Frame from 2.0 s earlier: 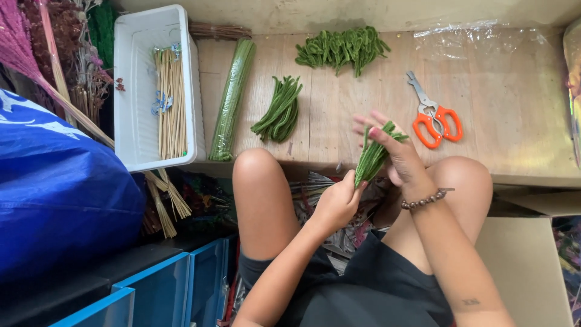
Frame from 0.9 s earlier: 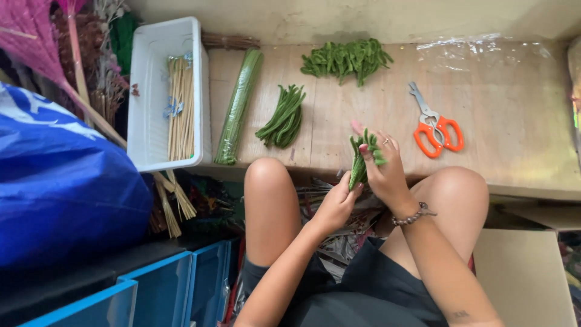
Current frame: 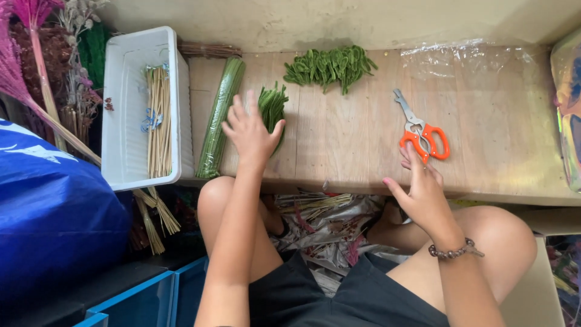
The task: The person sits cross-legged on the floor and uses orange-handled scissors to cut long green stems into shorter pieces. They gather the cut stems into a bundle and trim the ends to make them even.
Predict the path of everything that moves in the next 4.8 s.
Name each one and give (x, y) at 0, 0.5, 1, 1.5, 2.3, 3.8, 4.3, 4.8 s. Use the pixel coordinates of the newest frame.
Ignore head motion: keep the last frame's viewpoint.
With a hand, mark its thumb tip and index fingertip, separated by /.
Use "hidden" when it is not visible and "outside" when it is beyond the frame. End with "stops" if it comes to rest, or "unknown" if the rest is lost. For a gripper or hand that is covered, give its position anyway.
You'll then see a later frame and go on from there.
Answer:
bundle of green pipe cleaners: (271, 107) (270, 118) (245, 115) (261, 120) (269, 121) stops
orange-handled scissors: (417, 127) (416, 128) (481, 139) (491, 136) stops
single green pipe cleaner: hidden hidden hidden hidden hidden (335, 89) (335, 104) (331, 109)
left hand: (283, 126)/(248, 98) (271, 125)/(258, 106) (257, 107)/(245, 108) (261, 112)/(249, 112) (237, 106)/(236, 99) (327, 91)/(328, 89) (329, 110)/(324, 108) (334, 95)/(334, 96)
right hand: (384, 183)/(409, 143) (390, 154)/(413, 122) (464, 167)/(485, 129) (338, 138)/(343, 120) (290, 124)/(286, 115) (342, 87)/(348, 88) (345, 101)/(347, 101) (340, 99)/(340, 98)

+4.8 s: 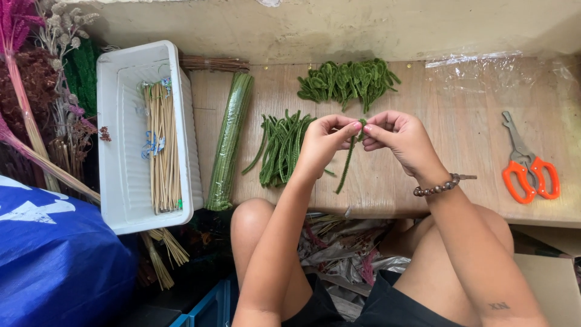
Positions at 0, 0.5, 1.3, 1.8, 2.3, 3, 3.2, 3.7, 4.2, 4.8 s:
single green pipe cleaner: (356, 138) (357, 134) (363, 132) (360, 139) (364, 140) (364, 129) (363, 122) (361, 121) (366, 121) (364, 125)
left hand: (361, 125)/(358, 123) (363, 128)/(363, 125) (357, 137)/(357, 136) (355, 143)/(355, 146) (355, 143)/(355, 148) (359, 133)/(361, 128) (362, 129)/(361, 122) (362, 123)/(364, 122) (356, 130)/(364, 118) (364, 131)/(362, 120)
right hand: (366, 128)/(366, 125) (364, 130)/(368, 117) (370, 130)/(370, 124) (365, 142)/(364, 135) (371, 137)/(369, 142) (369, 127)/(369, 131) (368, 121)/(370, 124) (368, 118)/(373, 118) (374, 116)/(378, 115) (370, 120)/(374, 118)

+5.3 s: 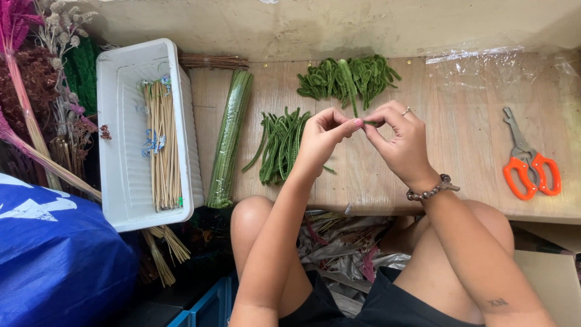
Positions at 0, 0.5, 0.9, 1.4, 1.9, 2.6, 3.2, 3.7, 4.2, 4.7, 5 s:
left hand: (361, 120)/(352, 127) (356, 115)/(358, 122) (360, 119)/(359, 121) (353, 117)/(352, 120) (354, 115)/(355, 118) (356, 120)/(355, 118) (359, 115)/(358, 114) (359, 115)/(357, 111) (360, 115)/(357, 109) (363, 126)/(365, 125) (357, 122)/(359, 132)
right hand: (363, 120)/(365, 121) (365, 122)/(366, 119) (367, 120)/(369, 118) (368, 108)/(367, 110) (370, 114)/(371, 111) (370, 115)/(370, 115) (370, 114)/(367, 110) (368, 115)/(369, 111) (365, 117)/(368, 110) (375, 112)/(377, 106) (373, 114)/(375, 110)

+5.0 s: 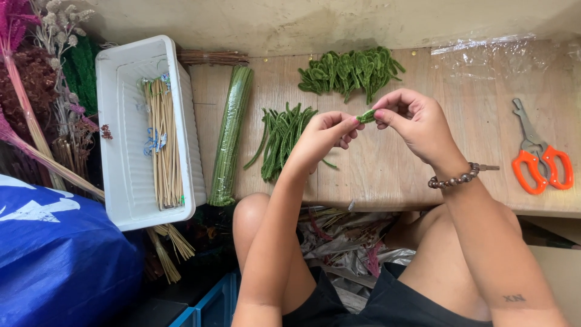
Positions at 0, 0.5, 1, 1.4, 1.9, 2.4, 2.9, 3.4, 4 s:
single green pipe cleaner: (367, 116) (367, 121) (372, 116) (380, 117) (379, 113) (377, 122) (375, 116) (371, 121) (368, 117)
left hand: (358, 118)/(361, 127) (360, 117)/(358, 125) (362, 118)/(361, 120) (369, 120)/(370, 123) (376, 121)/(371, 116) (369, 122)/(371, 119) (361, 128)/(350, 124) (363, 120)/(366, 131) (363, 118)/(361, 113)
right hand: (376, 109)/(377, 105) (376, 115)/(376, 112) (378, 113)/(382, 111) (387, 113)/(385, 112) (389, 109)/(387, 107) (384, 116)/(382, 115) (388, 109)/(388, 107) (379, 117)/(380, 110) (379, 116)/(380, 108)

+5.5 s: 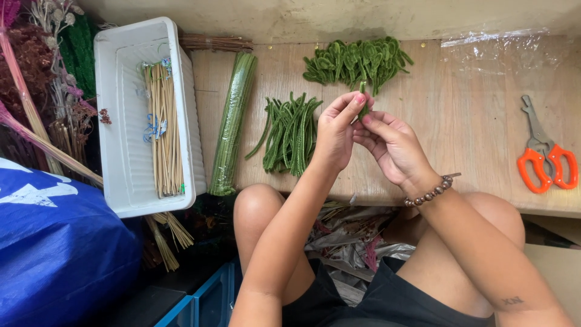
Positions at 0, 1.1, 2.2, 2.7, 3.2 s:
single green pipe cleaner: (363, 104) (369, 98) (374, 93) (376, 76) hidden
left hand: (361, 97)/(365, 94) (368, 97)/(364, 92) (376, 106)/(373, 104) (346, 94)/(338, 83) (303, 85)/(298, 76)
right hand: (366, 118)/(363, 117) (374, 108)/(377, 107) (390, 83)/(387, 77) (371, 99)/(373, 99) (362, 90)/(366, 91)

